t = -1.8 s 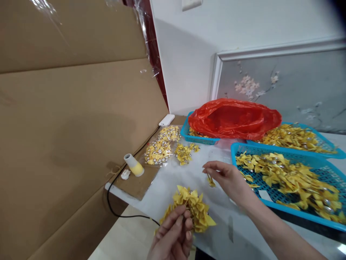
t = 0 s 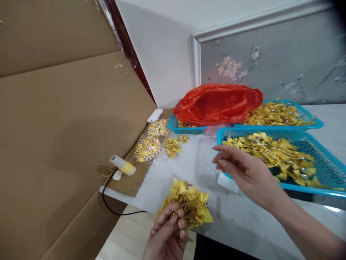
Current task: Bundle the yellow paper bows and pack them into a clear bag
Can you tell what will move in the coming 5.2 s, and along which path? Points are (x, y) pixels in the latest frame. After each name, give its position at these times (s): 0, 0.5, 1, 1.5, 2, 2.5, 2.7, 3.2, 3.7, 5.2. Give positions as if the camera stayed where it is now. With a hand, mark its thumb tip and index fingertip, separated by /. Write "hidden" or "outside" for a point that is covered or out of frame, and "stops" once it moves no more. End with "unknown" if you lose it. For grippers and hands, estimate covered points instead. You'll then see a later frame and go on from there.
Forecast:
bunch of yellow bows: (185, 205) (171, 209) (159, 212) (172, 207) (172, 208) (173, 207) (171, 203) (171, 203) (166, 203) (166, 207)
yellow bow with gold loop: hidden hidden (181, 153) (198, 183) (187, 184) (182, 191) hidden hidden hidden hidden
right hand: (222, 161)/(213, 152) (179, 155)/(179, 154) (182, 156)/(184, 156) (201, 167)/(203, 175) (184, 170)/(191, 178) (183, 185)/(182, 191) (185, 206)/(174, 206) (184, 221)/(173, 206) (198, 179)/(189, 172) (182, 211)/(160, 210)

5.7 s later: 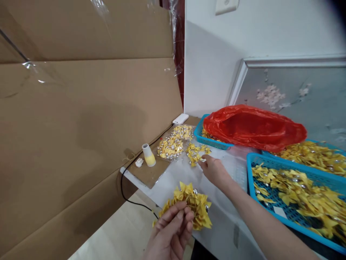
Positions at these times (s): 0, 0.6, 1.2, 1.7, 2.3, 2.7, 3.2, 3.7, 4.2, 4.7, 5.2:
bunch of yellow bows: (185, 206) (180, 204) (196, 214) (200, 212) (196, 212) (193, 210) (190, 209) (187, 213) (208, 213) (213, 210) (213, 209)
yellow bow with gold loop: (198, 159) (209, 176) (219, 200) (229, 226) hidden hidden hidden hidden hidden hidden hidden
yellow bow with gold loop: hidden hidden hidden hidden hidden hidden (200, 156) (222, 165) hidden hidden hidden
left hand: (185, 214)/(183, 203) (182, 209)/(183, 199) (212, 217)/(211, 209) (209, 214)/(204, 210) (207, 214)/(206, 207) (208, 214)/(200, 202) (196, 215)/(189, 209) (191, 215)/(189, 207) (218, 217)/(214, 207) (228, 214)/(222, 205) (227, 213)/(220, 206)
right hand: (198, 161)/(200, 158) (216, 172)/(212, 174) (212, 207)/(198, 199) (228, 201)/(223, 210) (219, 215)/(205, 223) (215, 224)/(190, 208) (200, 155)/(201, 151) (236, 166)/(221, 161) (231, 213)/(214, 212) (232, 225)/(221, 188) (237, 219)/(229, 191)

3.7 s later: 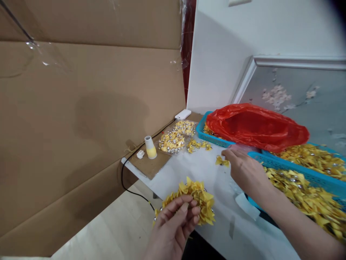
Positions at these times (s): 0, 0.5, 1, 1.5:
bunch of yellow bows: (188, 202) (208, 203) (212, 201) (213, 200)
left hand: (192, 205)/(190, 198) (218, 207)/(213, 199) (228, 206)/(221, 197) (227, 204)/(220, 198)
right hand: (236, 162)/(222, 157) (229, 205)/(213, 203) (229, 217)/(222, 182) (235, 211)/(229, 184)

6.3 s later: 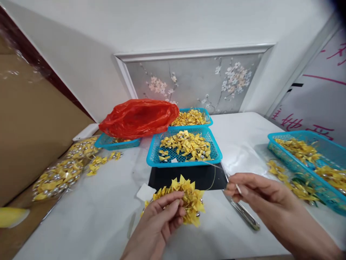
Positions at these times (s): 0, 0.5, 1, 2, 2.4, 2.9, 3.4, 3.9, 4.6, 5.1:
bunch of yellow bows: (176, 201) (166, 212) (160, 215) (170, 209) (167, 210) (167, 213) (167, 216) (166, 215) (168, 214) (172, 210)
thin gold string with white tip: (234, 183) (203, 196) (176, 206) (201, 214) (191, 208) (188, 207) (185, 206) (182, 205) (183, 218) hidden
left hand: (180, 199)/(181, 194) (169, 207)/(172, 203) (173, 212)/(175, 205) (174, 207)/(174, 201) (176, 207)/(176, 203) (180, 212)/(180, 206) (180, 214)/(182, 208) (180, 211)/(182, 207) (179, 208)/(179, 222) (178, 208)/(176, 205)

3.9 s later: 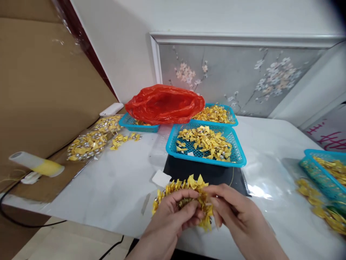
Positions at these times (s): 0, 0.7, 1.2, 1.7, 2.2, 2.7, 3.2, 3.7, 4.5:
bunch of yellow bows: (185, 199) (187, 199) (190, 197) (185, 195) (182, 194) (182, 197) (180, 199) (180, 198) (177, 200)
thin gold string with white tip: (204, 195) (202, 207) hidden hidden hidden hidden hidden hidden hidden
left hand: (201, 200)/(201, 197) (200, 197)/(198, 210) (198, 197)/(193, 193) (197, 197)/(192, 192) (193, 199)/(190, 191) (189, 209)/(183, 186) (181, 217)/(184, 185) (183, 212)/(188, 187) (178, 214)/(184, 186)
right hand: (215, 198)/(204, 195) (216, 208)/(206, 213) (219, 219)/(211, 224) (207, 212)/(199, 220) (203, 205)/(194, 212) (204, 202)/(195, 208) (205, 208)/(188, 195) (201, 202)/(190, 198) (202, 202)/(185, 193)

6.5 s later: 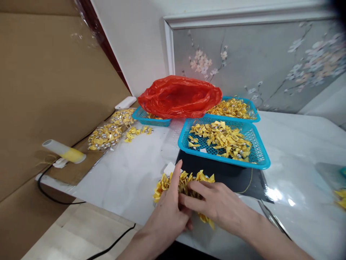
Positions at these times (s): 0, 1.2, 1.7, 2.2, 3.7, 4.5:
bunch of yellow bows: (185, 191) (188, 191) (188, 190) (188, 189) (192, 196) (196, 196)
left hand: (190, 206)/(177, 163) (189, 208)/(183, 163) (189, 208)/(183, 164) (189, 207)/(184, 163) (188, 206)/(211, 187) (189, 203)/(195, 169)
right hand: (192, 205)/(183, 202) (190, 206)/(185, 206) (191, 204)/(181, 199) (191, 204)/(179, 197) (203, 198)/(177, 198) (207, 194)/(192, 198)

